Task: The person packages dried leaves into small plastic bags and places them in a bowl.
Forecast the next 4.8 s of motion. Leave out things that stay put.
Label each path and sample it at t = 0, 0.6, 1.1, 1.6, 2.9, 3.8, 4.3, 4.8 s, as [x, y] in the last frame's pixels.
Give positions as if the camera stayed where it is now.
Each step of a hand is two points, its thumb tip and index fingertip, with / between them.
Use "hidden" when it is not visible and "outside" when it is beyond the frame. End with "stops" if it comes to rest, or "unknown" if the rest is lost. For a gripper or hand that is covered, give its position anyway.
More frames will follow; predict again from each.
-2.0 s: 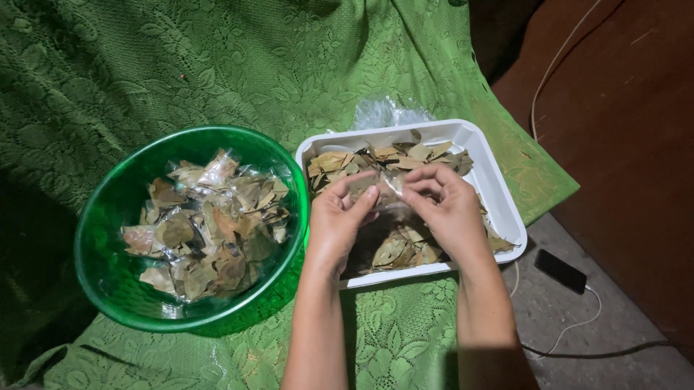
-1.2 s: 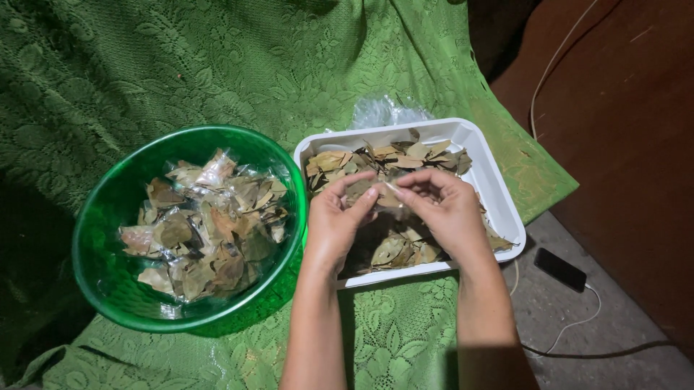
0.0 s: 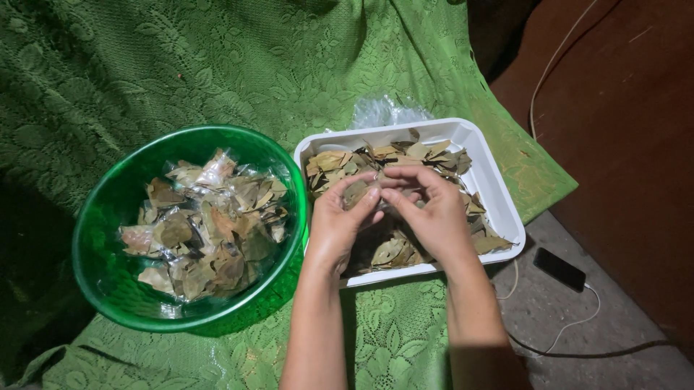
small clear plastic bag of dried leaves: [369, 193] [382, 194] [397, 199] [391, 200] [380, 194] [381, 197] [357, 183] [362, 179]
left hand: [377, 191]/[371, 175] [391, 192]/[387, 183] [406, 197]/[398, 186] [396, 191]/[397, 186] [378, 185]/[378, 182] [389, 194]/[386, 191] [365, 186]/[357, 185] [366, 183]/[357, 179]
right hand: [379, 195]/[385, 172] [407, 177]/[420, 162] [425, 184]/[417, 189] [413, 196]/[407, 188] [403, 176]/[398, 175] [408, 184]/[408, 171] [381, 246]/[385, 232] [419, 192]/[424, 180]

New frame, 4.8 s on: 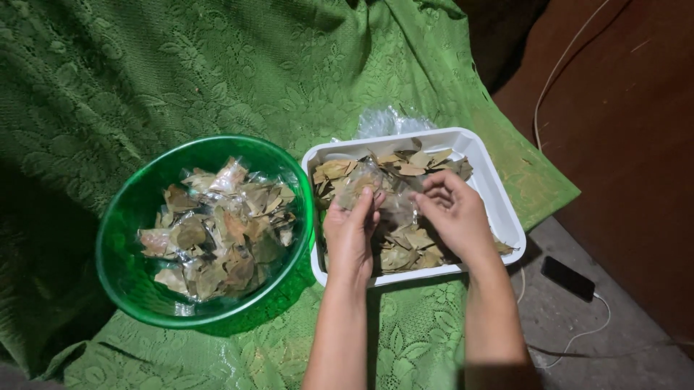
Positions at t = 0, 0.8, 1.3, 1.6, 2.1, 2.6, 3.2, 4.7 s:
small clear plastic bag of dried leaves: [364, 186] [376, 192] [386, 199] [389, 202] [392, 202] [392, 203] [395, 196] [372, 190]
dried bay leaf: [415, 192] [429, 183] [408, 189] [404, 193] [405, 193] hidden hidden hidden
left hand: [369, 191]/[360, 187] [382, 191]/[368, 179] [394, 200]/[380, 185] [386, 196]/[379, 183] [398, 203]/[389, 187] [401, 205]/[391, 186] [390, 198]/[379, 189] [370, 191]/[359, 189]
right hand: [420, 199]/[425, 187] [442, 178]/[441, 181] [428, 188]/[440, 181] [426, 196]/[421, 185] [422, 190]/[423, 182] [413, 190]/[413, 185] [420, 187]/[423, 174] [419, 202]/[423, 192]

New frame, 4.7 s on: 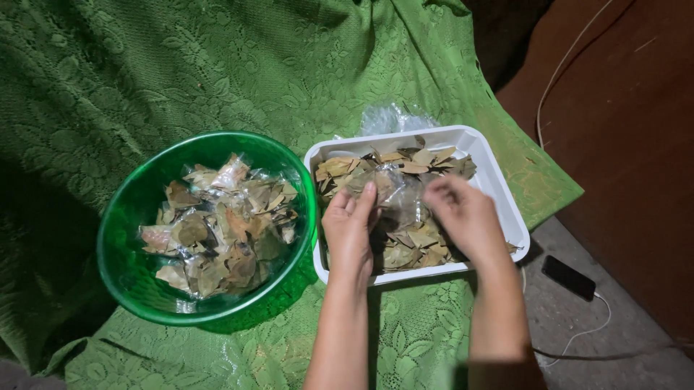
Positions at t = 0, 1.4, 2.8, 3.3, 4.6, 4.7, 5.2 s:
dried bay leaf: hidden [421, 187] [406, 191] [402, 190] hidden hidden hidden
left hand: [372, 188]/[361, 187] [377, 189]/[368, 189] [394, 196]/[383, 185] [394, 197]/[386, 186] [388, 194]/[377, 187] [384, 191]/[375, 183] [379, 188]/[369, 182]
right hand: [422, 200]/[425, 189] [422, 192]/[434, 186] [415, 192]/[434, 173] [400, 202]/[428, 166] [400, 207]/[411, 169] [410, 202]/[413, 166] [414, 202]/[421, 176]

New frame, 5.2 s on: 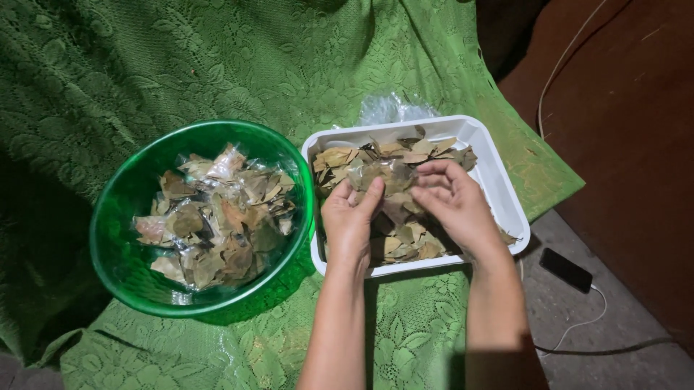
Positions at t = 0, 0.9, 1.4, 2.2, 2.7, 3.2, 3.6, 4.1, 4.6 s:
small clear plastic bag of dried leaves: [377, 178] [374, 180] [379, 182] [385, 192] [377, 191] [378, 187] [379, 188] [384, 193] [382, 193]
dried bay leaf: hidden hidden hidden hidden hidden [424, 176] [408, 184] [402, 192] hidden
left hand: [379, 179]/[369, 173] [381, 175]/[367, 168] [387, 181]/[377, 170] [384, 181]/[375, 166] [373, 179]/[354, 161] [382, 183]/[364, 158] [385, 185]/[369, 159] [386, 180]/[373, 155] [391, 191]/[368, 153]
right hand: [415, 194]/[422, 168] [393, 193]/[394, 175] [408, 178]/[415, 175] [414, 195]/[408, 194] [419, 203]/[414, 191] [432, 173]/[443, 165] [409, 186]/[423, 172] [413, 183]/[417, 174] [398, 195]/[403, 188]

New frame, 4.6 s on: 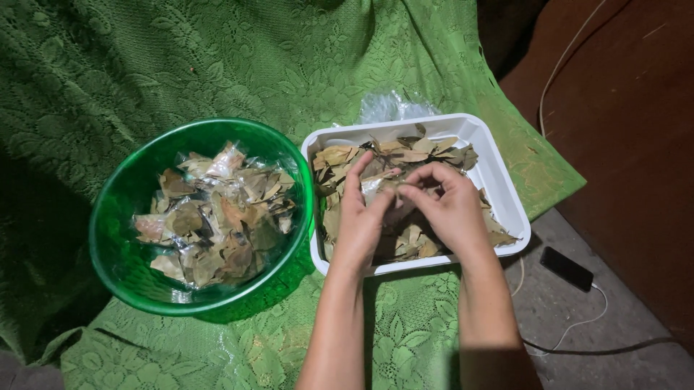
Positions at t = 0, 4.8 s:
small clear plastic bag of dried leaves: [383, 191] [147, 192]
left hand: [392, 189]/[369, 150] [391, 148]/[373, 145]

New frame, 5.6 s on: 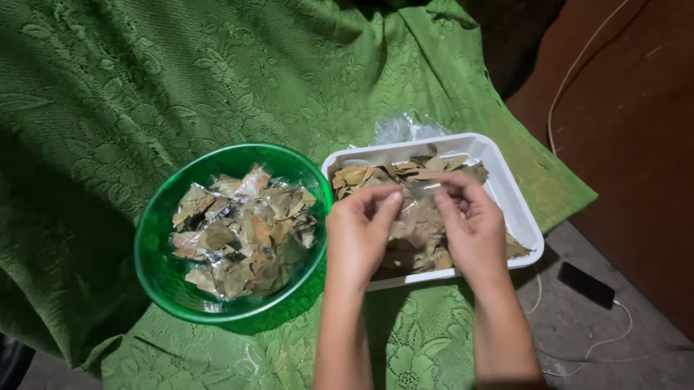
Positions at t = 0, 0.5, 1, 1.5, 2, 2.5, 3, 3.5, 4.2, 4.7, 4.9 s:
small clear plastic bag: [419, 202] [421, 200] [418, 201] [415, 203] [376, 193] [373, 191] [378, 196] [382, 196] [398, 210] [414, 216] [415, 216]
left hand: [399, 202]/[400, 192] [399, 195]/[402, 187] [399, 197]/[404, 188] [407, 230]/[415, 189] [381, 204]/[369, 186] [376, 208]/[366, 184] [367, 213]/[373, 178] [367, 214]/[376, 179] [412, 228]/[403, 174] [410, 216]/[390, 172] [410, 219]/[396, 177]
right hand: [434, 194]/[430, 185] [439, 191]/[444, 189] [425, 200]/[409, 205] [429, 200]/[400, 202] [406, 247]/[402, 232] [394, 254]/[391, 243] [433, 207]/[426, 204] [434, 212]/[432, 215] [422, 209]/[444, 194] [412, 210]/[414, 205] [419, 204]/[418, 208]

